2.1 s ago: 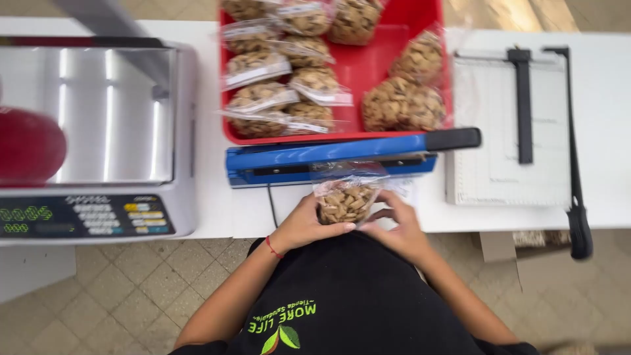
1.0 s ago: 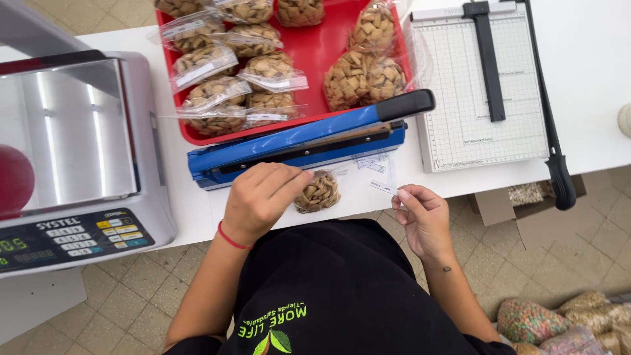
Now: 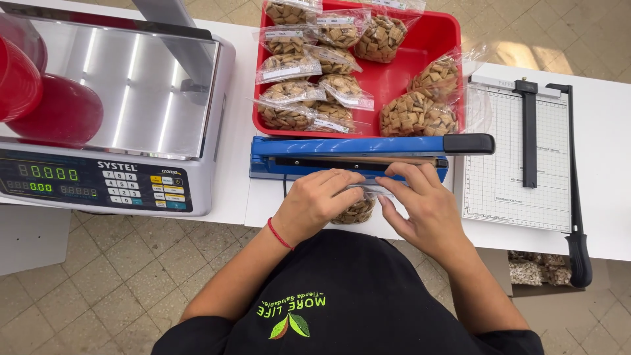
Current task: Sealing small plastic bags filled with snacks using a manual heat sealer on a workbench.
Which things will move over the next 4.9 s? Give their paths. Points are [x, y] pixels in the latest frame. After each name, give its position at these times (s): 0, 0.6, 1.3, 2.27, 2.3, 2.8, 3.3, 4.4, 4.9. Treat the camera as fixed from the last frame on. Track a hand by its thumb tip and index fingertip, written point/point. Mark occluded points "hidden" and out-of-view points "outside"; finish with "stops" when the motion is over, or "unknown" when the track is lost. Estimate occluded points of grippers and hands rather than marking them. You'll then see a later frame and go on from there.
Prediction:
small white paper label: [373, 188] [368, 195] [364, 202] [360, 196] [360, 196] [344, 220] [356, 170] [356, 162] [357, 165]
left hand: [362, 195]/[362, 192] [365, 203]/[366, 200] [343, 190]/[336, 183] [338, 196]/[343, 187] [337, 196]/[343, 189] [314, 252]/[326, 182] [346, 172]/[354, 186] [354, 155]/[362, 176] [351, 168]/[353, 181]
right hand: [383, 194]/[379, 185] [376, 204]/[369, 204] [392, 192]/[419, 195] [388, 198]/[390, 191] [389, 198]/[390, 193] [380, 228]/[385, 223] [382, 162]/[385, 165] [416, 154]/[412, 139] [409, 162]/[406, 145]

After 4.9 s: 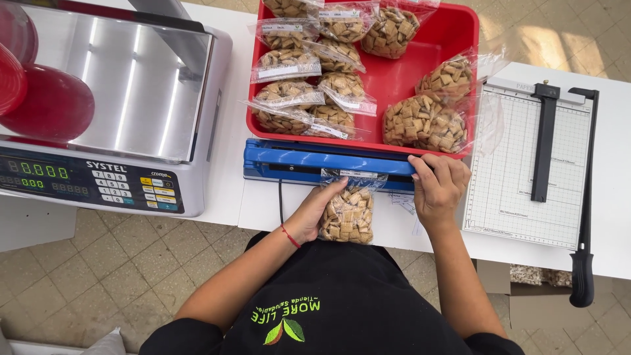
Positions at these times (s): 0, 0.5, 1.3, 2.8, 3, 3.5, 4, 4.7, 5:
clear plastic bag of snacks: [348, 211] [347, 211] [346, 213] [337, 218] [333, 219] [337, 215] stops
left hand: [351, 178]/[353, 188] [357, 191]/[357, 192] [368, 183]/[353, 194] [351, 186]/[344, 199] [360, 179]/[354, 194] [361, 179]/[355, 195] [357, 189]/[350, 199] [364, 189]/[354, 199] [359, 192]/[354, 197]
right hand: [413, 175]/[411, 156] [413, 175]/[410, 156] [433, 187]/[437, 155] [346, 217]/[341, 167] [339, 219]/[328, 167] [370, 219]/[374, 165] [388, 164]/[393, 171] [383, 164]/[392, 166] [381, 163]/[394, 159]

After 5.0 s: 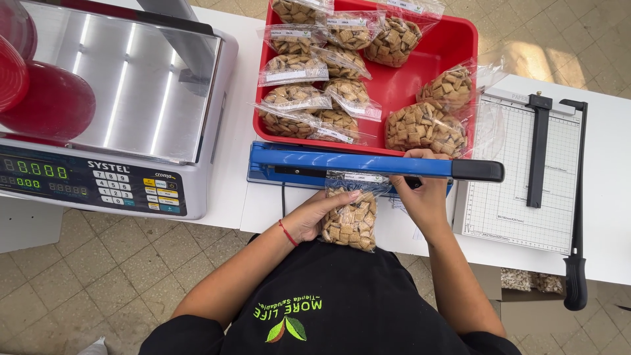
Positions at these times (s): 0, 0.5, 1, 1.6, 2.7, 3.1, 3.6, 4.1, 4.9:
clear plastic bag of snacks: [350, 218] [353, 223] [378, 216] [408, 61] [398, 58] stops
clear plastic bag of snacks: [447, 89] [447, 89] [447, 89] [447, 89] [468, 75] [477, 182] [355, 217] [355, 210] [355, 207]
left hand: [368, 194]/[359, 200] [363, 205]/[368, 202] [396, 259]/[412, 193] [410, 73]/[421, 41] [494, 60]/[483, 52] [554, 169]/[553, 158] [355, 226]/[370, 218] [338, 201]/[351, 198] [349, 205]/[350, 197]
right hand: [387, 166]/[400, 163] [391, 168]/[402, 164] [445, 212]/[426, 216] [447, 233]/[432, 231] [511, 234]/[501, 226] [517, 224]/[572, 163] [373, 227]/[379, 227] [377, 216]/[389, 216] [374, 209]/[377, 204]

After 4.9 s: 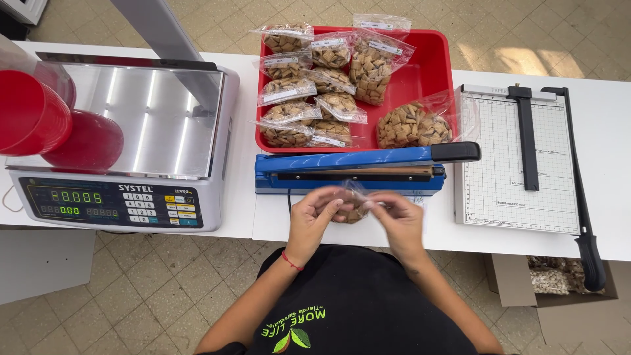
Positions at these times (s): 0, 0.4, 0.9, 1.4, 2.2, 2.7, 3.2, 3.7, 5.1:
clear plastic bag of snacks: [351, 205] [355, 205] [355, 205] [351, 205] [347, 229] [347, 209] [349, 208] [352, 207] [353, 204]
left hand: [342, 199]/[343, 193] [337, 195]/[346, 195] [327, 193]/[338, 196] [323, 190]/[332, 194] [342, 275]/[339, 196] [358, 219]/[354, 203] [355, 217]/[348, 194] [348, 213]/[341, 193] [332, 192]/[343, 191]
right hand: [367, 203]/[369, 198] [380, 197]/[382, 194] [387, 194]/[385, 194] [390, 191]/[386, 191] [381, 221]/[379, 219] [380, 164]/[380, 168] [383, 162]/[383, 172] [393, 189]/[390, 189] [372, 196]/[371, 194]

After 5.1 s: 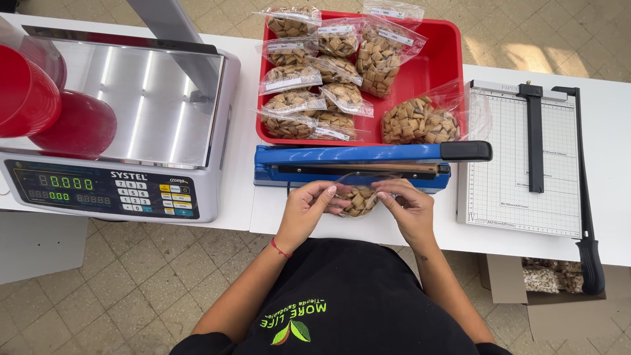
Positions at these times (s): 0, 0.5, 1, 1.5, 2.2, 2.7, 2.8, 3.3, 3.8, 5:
clear plastic bag of snacks: [356, 199] [356, 200] [347, 212] [376, 221] [347, 204] [349, 203] [347, 205] [346, 207] [349, 201] [350, 200]
left hand: [336, 187]/[346, 186] [333, 186]/[343, 182] [306, 192]/[316, 180] [331, 236]/[365, 193] [356, 211]/[350, 192] [357, 199]/[354, 192] [356, 199]/[355, 191] [350, 197]/[352, 191] [350, 196]/[352, 192] [353, 192]/[354, 192]
right hand: [376, 192]/[376, 190] [382, 191]/[377, 186] [373, 214]/[366, 214] [385, 183]/[379, 184] [376, 166]/[379, 172] [367, 195]/[366, 191] [366, 205]/[344, 187] [341, 189]/[317, 169] [385, 202]/[379, 169] [383, 178]/[388, 186]

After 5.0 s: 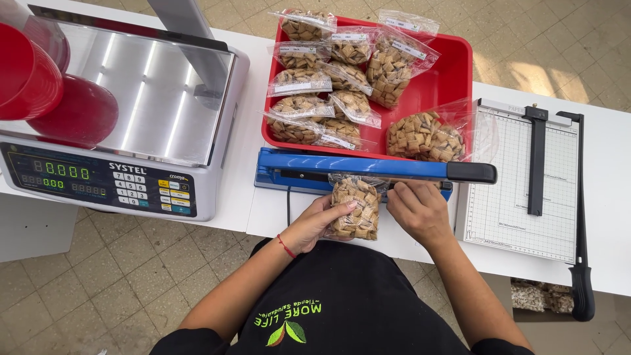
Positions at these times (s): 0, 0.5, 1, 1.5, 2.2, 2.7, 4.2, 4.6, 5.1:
right hand: [389, 189]/[393, 197] [393, 215]/[387, 180] [408, 220]/[405, 186] [419, 234]/[422, 204] [368, 223]/[334, 186] [501, 225]/[466, 184] [424, 184]/[410, 172] [424, 184]/[409, 172] [435, 197]/[438, 170]

